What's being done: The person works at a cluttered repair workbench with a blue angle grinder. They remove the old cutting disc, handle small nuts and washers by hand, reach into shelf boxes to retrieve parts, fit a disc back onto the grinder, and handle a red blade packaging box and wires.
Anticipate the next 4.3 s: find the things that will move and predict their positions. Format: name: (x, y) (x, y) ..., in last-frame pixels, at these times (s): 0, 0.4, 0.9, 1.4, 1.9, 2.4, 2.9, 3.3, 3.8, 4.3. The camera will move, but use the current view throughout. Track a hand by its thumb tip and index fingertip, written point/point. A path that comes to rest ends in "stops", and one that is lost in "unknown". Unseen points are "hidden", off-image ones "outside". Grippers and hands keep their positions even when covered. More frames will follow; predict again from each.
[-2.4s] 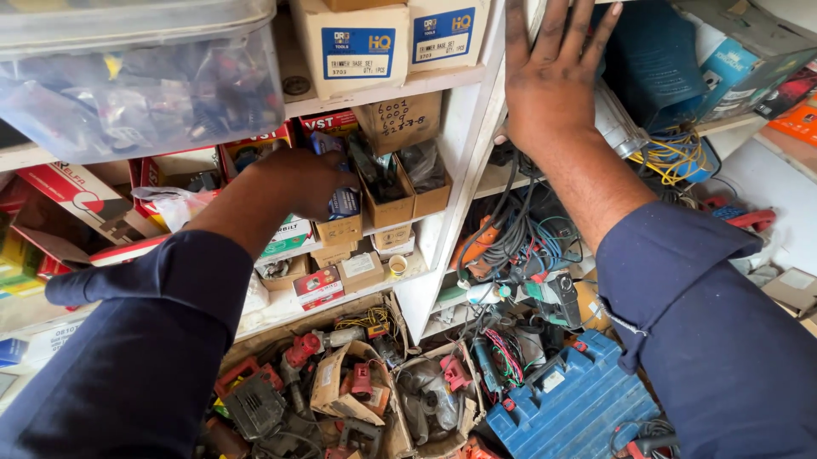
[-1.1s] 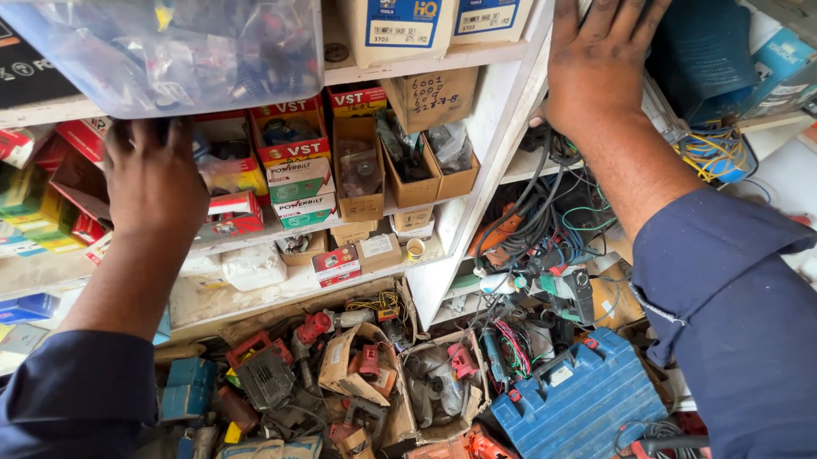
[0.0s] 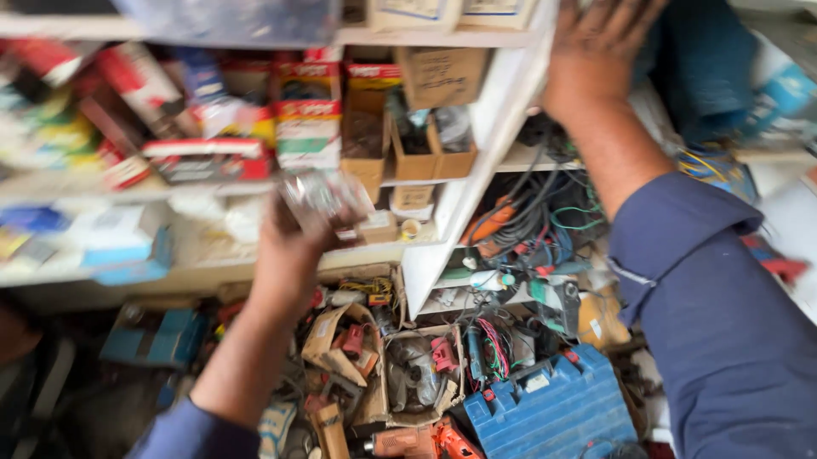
small clear plastic parts bag: (322, 198) outside outside hidden hidden hidden hidden hidden hidden hidden
left hand: (334, 212)/(318, 181) outside outside unknown
right hand: (539, 60)/outside (423, 256)/(440, 187) outside unknown

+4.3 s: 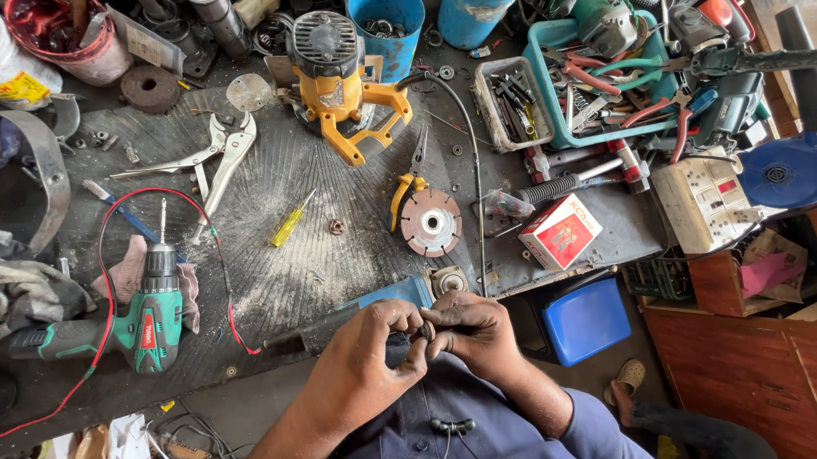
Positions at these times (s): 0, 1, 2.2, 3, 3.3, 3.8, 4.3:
worn round metal flange washer: (426, 330) (422, 306) (398, 335) (406, 333) (414, 325) (422, 333) (420, 337)
left hand: (423, 342)/(402, 318) (420, 314)/(402, 286) (394, 344)/(377, 311) (398, 337)/(398, 320) (411, 339)/(390, 311) (420, 343)/(395, 313) (419, 345)/(396, 315)
right hand: (426, 344)/(423, 314) (424, 321)/(419, 295) (409, 353)/(407, 319) (417, 345)/(412, 317) (420, 343)/(423, 316) (422, 347)/(437, 314) (422, 352)/(425, 328)

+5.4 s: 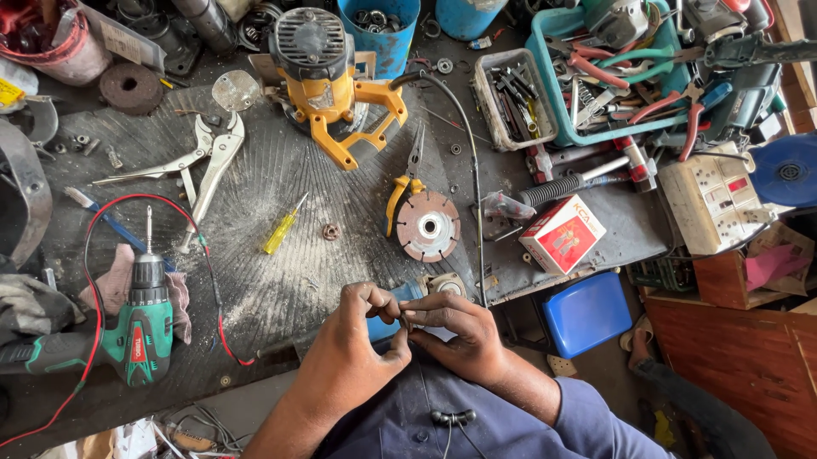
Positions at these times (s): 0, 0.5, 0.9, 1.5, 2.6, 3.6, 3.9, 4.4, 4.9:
small clear plastic parts bag: (506, 207) (506, 207) (506, 207) (506, 207) (506, 207) (506, 207) (506, 207) (519, 198) (491, 257)
worn round metal flange washer: (403, 320) (389, 315) (383, 325) (408, 294) (383, 321) (355, 303) (358, 288) (362, 263) (362, 263)
small yellow screwdriver: (282, 228) (282, 228) (282, 228) (288, 220) (315, 389) (323, 308) (287, 262) (288, 286) (288, 286)
left hand: (406, 331)/(380, 301) (391, 327)/(367, 291) (370, 329)/(350, 303) (287, 238)/(273, 223) (324, 394)/(331, 361) (324, 310)/(326, 293) (304, 258)/(299, 259) (352, 232)/(344, 233) (444, 274)/(443, 263)
right hand: (410, 340)/(409, 315) (395, 331)/(392, 307) (387, 340)/(388, 318) (421, 304)/(405, 279) (394, 328)/(377, 308) (363, 310)/(354, 287) (382, 312)/(383, 264) (528, 205)/(536, 190) (519, 283)/(503, 257)

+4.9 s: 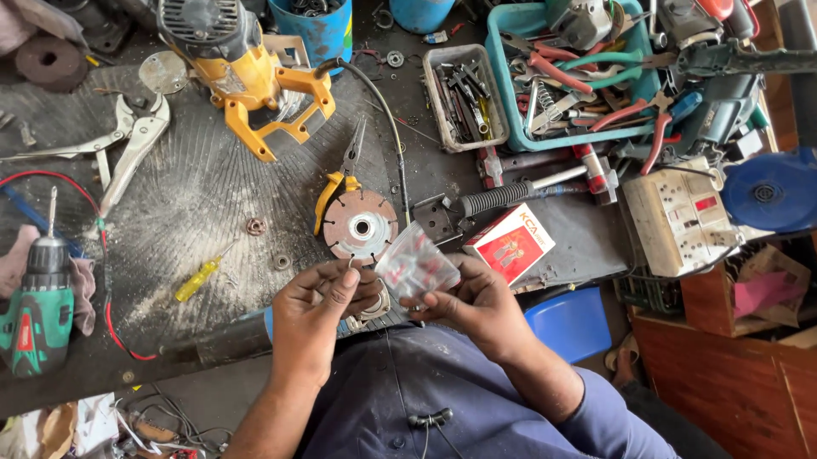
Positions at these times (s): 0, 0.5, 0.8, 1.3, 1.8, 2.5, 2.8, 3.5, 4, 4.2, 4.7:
small clear plastic parts bag: (415, 264) (407, 347) (415, 343) (383, 323) (355, 301) (317, 271) (278, 245) (271, 261) (195, 202) stops
black inner flange ring: hidden hidden hidden hidden hidden hidden hidden (315, 265) (319, 279) (331, 289) (366, 309)
shiny silver flange lock nut: hidden hidden hidden hidden hidden hidden hidden (308, 283) (301, 294) (304, 304) (291, 290)
left hand: (349, 278)/(356, 267) (370, 349)/(362, 307) (399, 343)/(371, 312) (374, 326)/(335, 304) (292, 315)/(262, 294) (271, 291)/(239, 270) (247, 250)/(218, 241) (225, 246)/(177, 213) (298, 311)/(272, 290) (293, 292)/(256, 284) (279, 290)/(261, 283)
right hand: (432, 294)/(423, 264) (438, 337)/(444, 334) (441, 325)/(446, 314) (401, 308)/(397, 307) (304, 324)/(314, 305) (324, 265)/(315, 276) (319, 289)/(318, 292) (328, 238)/(297, 238) (330, 292)/(299, 256) (341, 290)/(308, 284) (382, 318)/(387, 308)

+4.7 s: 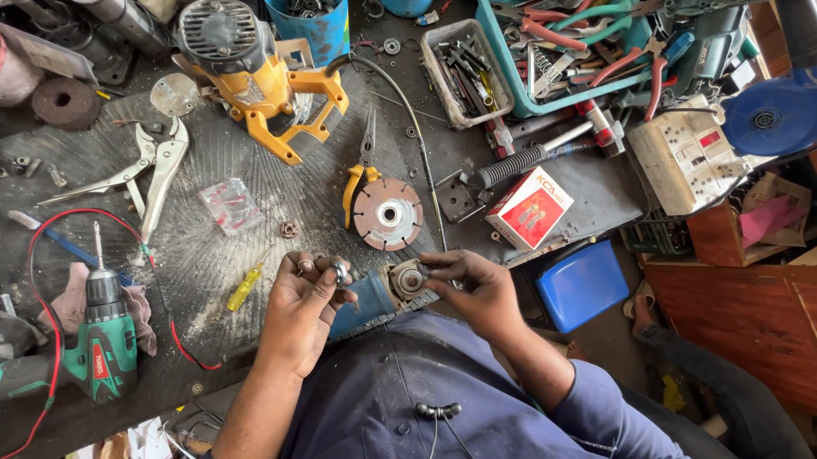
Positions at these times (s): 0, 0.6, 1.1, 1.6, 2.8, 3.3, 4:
shiny silver flange lock nut: (341, 272) (349, 277) (360, 282) (430, 295) hidden hidden hidden
left hand: (331, 273)/(312, 270) (345, 282)/(320, 280) (351, 287)/(327, 281) (415, 297)/(391, 285) (408, 289)/(404, 268) (414, 294)/(417, 267) (394, 281)/(388, 266)
right hand: (428, 285)/(431, 275) (408, 307)/(417, 267) (405, 305)/(425, 247) (434, 307)/(443, 287) (412, 301)/(411, 271) (423, 305)/(427, 266) (447, 273)/(446, 265)

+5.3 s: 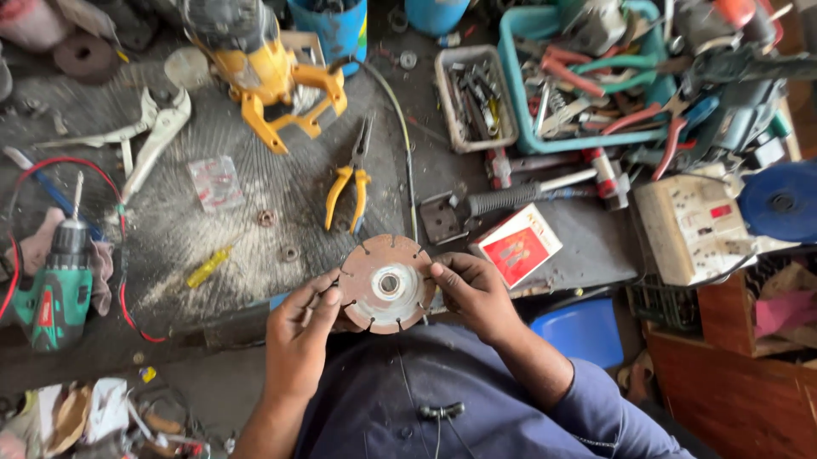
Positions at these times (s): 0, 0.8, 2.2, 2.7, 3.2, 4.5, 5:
rusty segmented cutting disc: (388, 283) (381, 266) (373, 292) stops
shiny silver flange lock nut: hidden hidden hidden hidden (480, 321) (313, 261) (367, 296)
left hand: (332, 296)/(339, 272) (351, 295)/(341, 262) (359, 294)/(339, 248) (365, 294)/(351, 248) (328, 286)/(315, 252) (315, 270)/(315, 260) (364, 311)/(353, 297)
right hand: (438, 269)/(427, 275) (421, 255)/(404, 250) (386, 292)/(393, 270) (382, 294)/(393, 265) (483, 273)/(463, 267) (459, 301)/(461, 274) (468, 288)/(469, 276)

